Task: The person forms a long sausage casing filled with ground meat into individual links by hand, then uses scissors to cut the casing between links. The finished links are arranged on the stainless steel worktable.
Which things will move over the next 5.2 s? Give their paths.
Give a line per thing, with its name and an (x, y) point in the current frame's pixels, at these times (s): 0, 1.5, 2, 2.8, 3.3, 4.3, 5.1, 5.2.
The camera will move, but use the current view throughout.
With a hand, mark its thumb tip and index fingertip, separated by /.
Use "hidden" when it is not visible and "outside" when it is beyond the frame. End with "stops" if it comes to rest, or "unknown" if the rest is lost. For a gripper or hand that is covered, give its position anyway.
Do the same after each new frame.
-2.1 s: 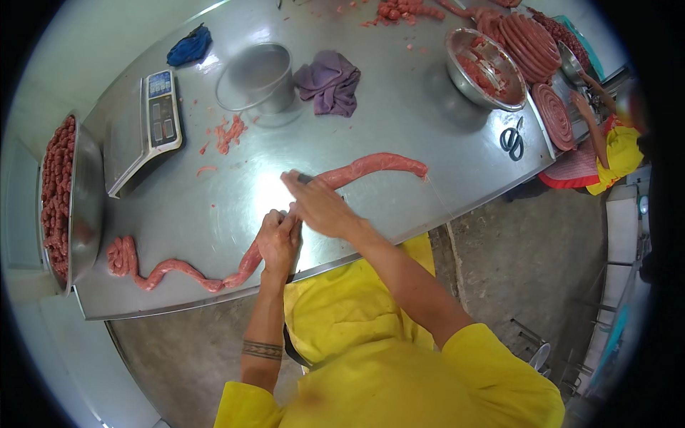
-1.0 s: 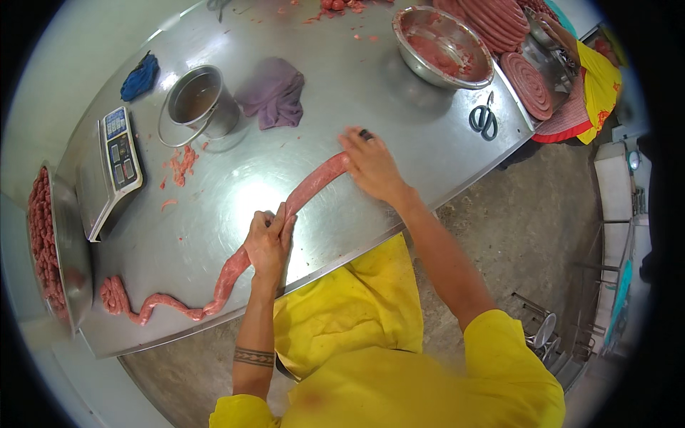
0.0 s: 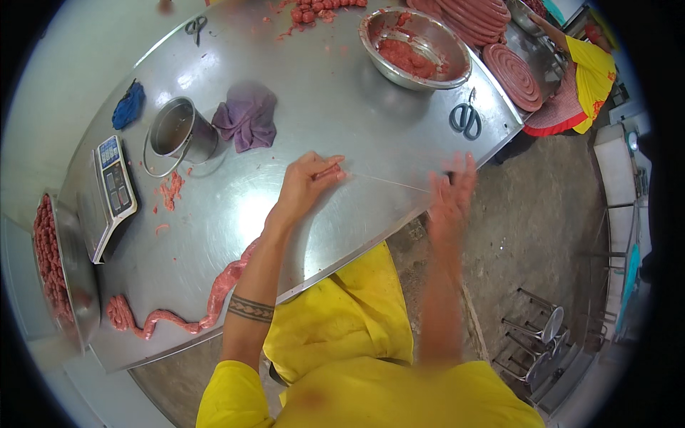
long pink meat-filled sausage casing: (246, 257) (246, 258) (232, 269) (233, 271) (241, 266) (228, 275) stops
thin white string: (391, 182) (406, 224) (406, 169) (417, 250) (360, 178) (393, 200) (430, 307) (349, 223)
left hand: (340, 176)/(338, 163) (333, 172)/(331, 165) (313, 186)/(317, 156) (315, 193)/(319, 186) (295, 199)/(280, 172) (287, 214)/(284, 186) (301, 221)/(307, 207) (292, 222)/(300, 209)
right hand: (440, 186)/(459, 164) (487, 290)/(481, 286) (482, 154)/(481, 140) (492, 333)/(487, 329) (400, 145)/(403, 129) (500, 182)/(503, 162) (490, 333)/(484, 323) (506, 293)/(508, 269)

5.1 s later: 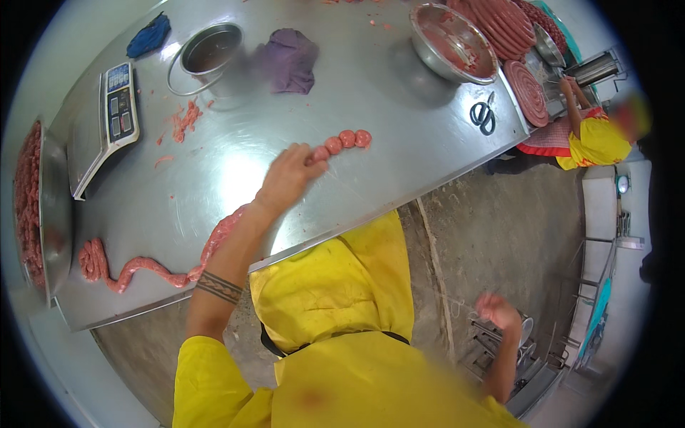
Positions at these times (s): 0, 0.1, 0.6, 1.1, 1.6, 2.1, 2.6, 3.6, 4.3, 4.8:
long pink meat-filled sausage casing: (233, 220) (229, 223) (236, 221) (230, 223) (225, 232) (229, 234) (232, 228) (240, 194) stops
thin white string: (428, 284) (361, 189) (390, 185) (388, 241) (345, 176) (345, 230) (412, 250) (415, 201) (380, 208) (392, 154)
left hand: (322, 173)/(330, 161) (311, 173)/(324, 161) (297, 171)/(285, 150) (303, 183)/(315, 179) (284, 188)/(270, 158) (287, 183)/(284, 174) (296, 215)/(304, 201) (309, 150)/(303, 155) (306, 150)/(302, 153) (311, 158)/(306, 159)
right hand: (480, 318)/(476, 307) (498, 281)/(502, 259) (302, 179)/(303, 167) (473, 322)/(468, 313) (353, 158)/(357, 144) (472, 309)/(461, 301) (470, 275)/(468, 269) (511, 262)/(522, 250) (443, 270)/(436, 261) (460, 148)/(464, 141)

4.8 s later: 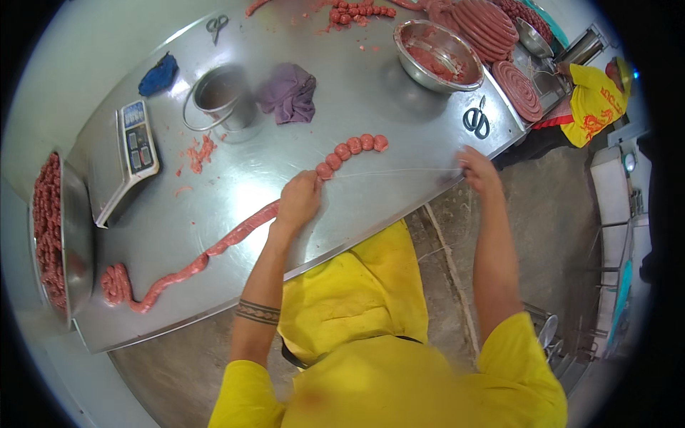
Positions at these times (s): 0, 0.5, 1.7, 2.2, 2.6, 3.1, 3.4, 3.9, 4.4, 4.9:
long pink meat-filled sausage casing: (257, 219) (257, 220) (259, 221) (252, 227) (249, 234) (259, 230) (252, 233) (263, 230) (247, 237) (258, 233)
thin white string: (396, 170) (386, 224) (424, 224) (382, 220) (433, 296) (436, 274) (324, 201) (351, 222) (334, 235) (353, 225)
left hand: (319, 180)/(314, 182) (317, 179)/(315, 182) (331, 186)/(324, 169) (325, 187)/(313, 166) (322, 179)/(324, 168) (328, 194)/(321, 177) (300, 178)/(310, 185) (319, 184)/(326, 194) (300, 186)/(318, 189) (346, 213)/(335, 188)
right hand: (458, 156)/(463, 148) (462, 273)/(457, 267) (527, 238)/(534, 215) (342, 249)/(330, 210) (477, 310)/(477, 307) (510, 200)/(514, 178) (338, 165)/(342, 167) (363, 217)/(355, 176) (347, 213)/(332, 191) (349, 255)/(330, 235)

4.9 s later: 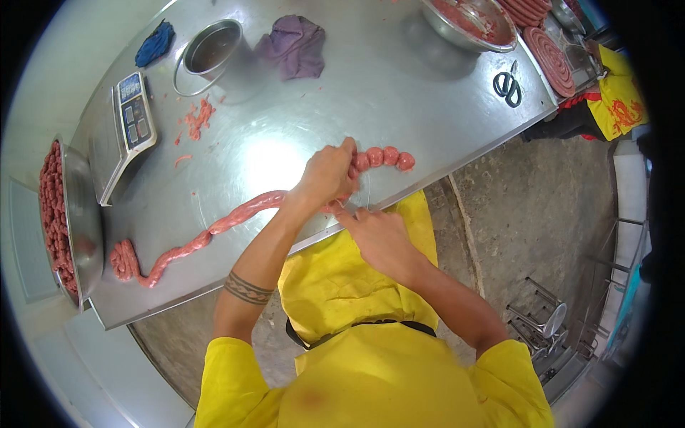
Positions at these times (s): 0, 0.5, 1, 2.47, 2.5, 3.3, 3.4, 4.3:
long pink meat-filled sausage casing: (262, 201) (266, 200) (251, 209) (268, 202) (268, 193) (259, 169) (256, 165) (231, 195)
thin white string: (367, 193) (385, 198) (441, 200) (390, 156) stops
left hand: (360, 180)/(348, 151) (347, 185)/(323, 146) (329, 157)/(329, 144) (128, 279)/(123, 269) (126, 280)/(122, 268) (238, 190)/(229, 190) (241, 189)/(238, 194) (193, 252)/(189, 253)
right hand: (361, 228)/(341, 205) (409, 230)/(400, 202) (542, 236)/(538, 232) (409, 109)/(406, 98) (414, 101)/(412, 91) (411, 108)/(408, 89) (323, 142)/(306, 121) (231, 57)/(239, 53)

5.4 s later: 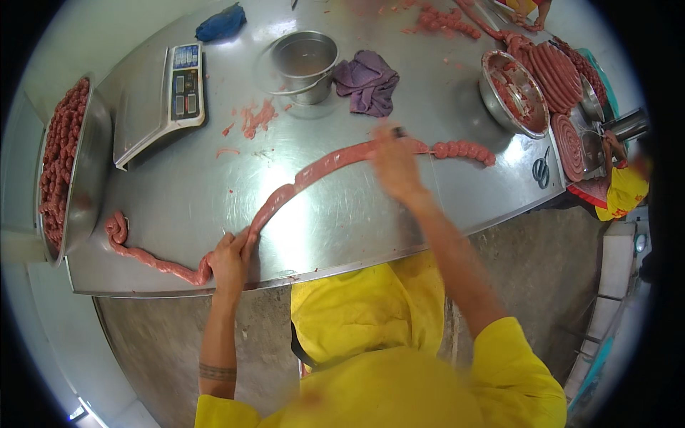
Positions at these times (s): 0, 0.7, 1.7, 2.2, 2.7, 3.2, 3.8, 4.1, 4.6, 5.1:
long pink meat-filled sausage casing: (294, 185) (285, 200) (314, 182) (325, 182) (325, 179) (314, 189) (397, 155) (384, 159) (305, 197) (377, 158)
thin white string: (449, 214) (449, 214) (449, 214) (459, 206) (465, 233) (477, 201) (451, 257) (467, 192) (425, 206) (434, 230)
left hand: (249, 240)/(242, 231) (263, 245)/(262, 235) (293, 212)/(292, 202) (402, 176)/(415, 159) (409, 162)/(427, 155) (394, 156)/(392, 133) (394, 169)/(402, 167) (384, 167)/(395, 136) (375, 159)/(368, 156) (374, 172)/(388, 165)
right hand: (371, 157)/(374, 132) (291, 185)/(287, 156) (368, 145)/(365, 121) (463, 226)/(471, 220) (540, 314)/(551, 300) (392, 158)/(394, 152) (502, 346)/(505, 336) (537, 204)/(535, 199) (423, 271)/(431, 230) (522, 322)/(526, 308)

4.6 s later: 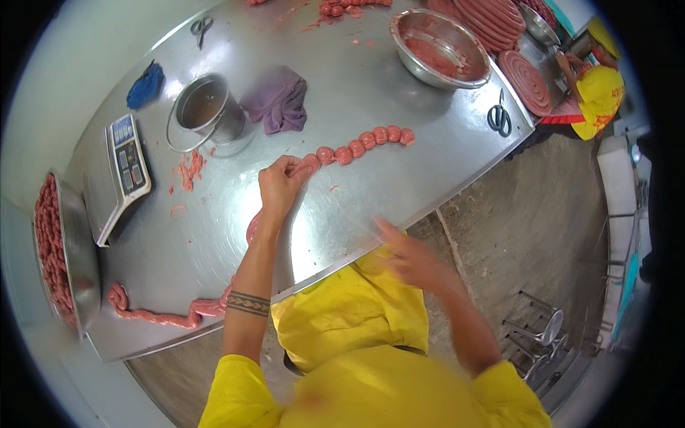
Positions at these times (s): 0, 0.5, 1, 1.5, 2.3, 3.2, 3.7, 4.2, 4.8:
long pink meat-filled sausage casing: (255, 226) (307, 168) (251, 232) stops
thin white string: (359, 205) (403, 214) (399, 198) (438, 239) (402, 199) (345, 199) (375, 205) (363, 258) (398, 209)
left hand: (308, 170)/(301, 168) (307, 184)/(317, 173) (292, 186)/(279, 165) (302, 191)/(301, 183) (306, 207)/(307, 191) (343, 253)/(340, 244) (349, 251)/(350, 244) (352, 241)/(362, 242) (375, 235)/(375, 231)
right hand: (386, 266)/(382, 223) (524, 281)/(525, 265) (294, 190)/(297, 178) (510, 309)/(501, 306) (529, 230)/(515, 210) (410, 227)/(369, 199) (368, 276)/(372, 210) (438, 216)/(388, 191) (486, 238)/(455, 220)

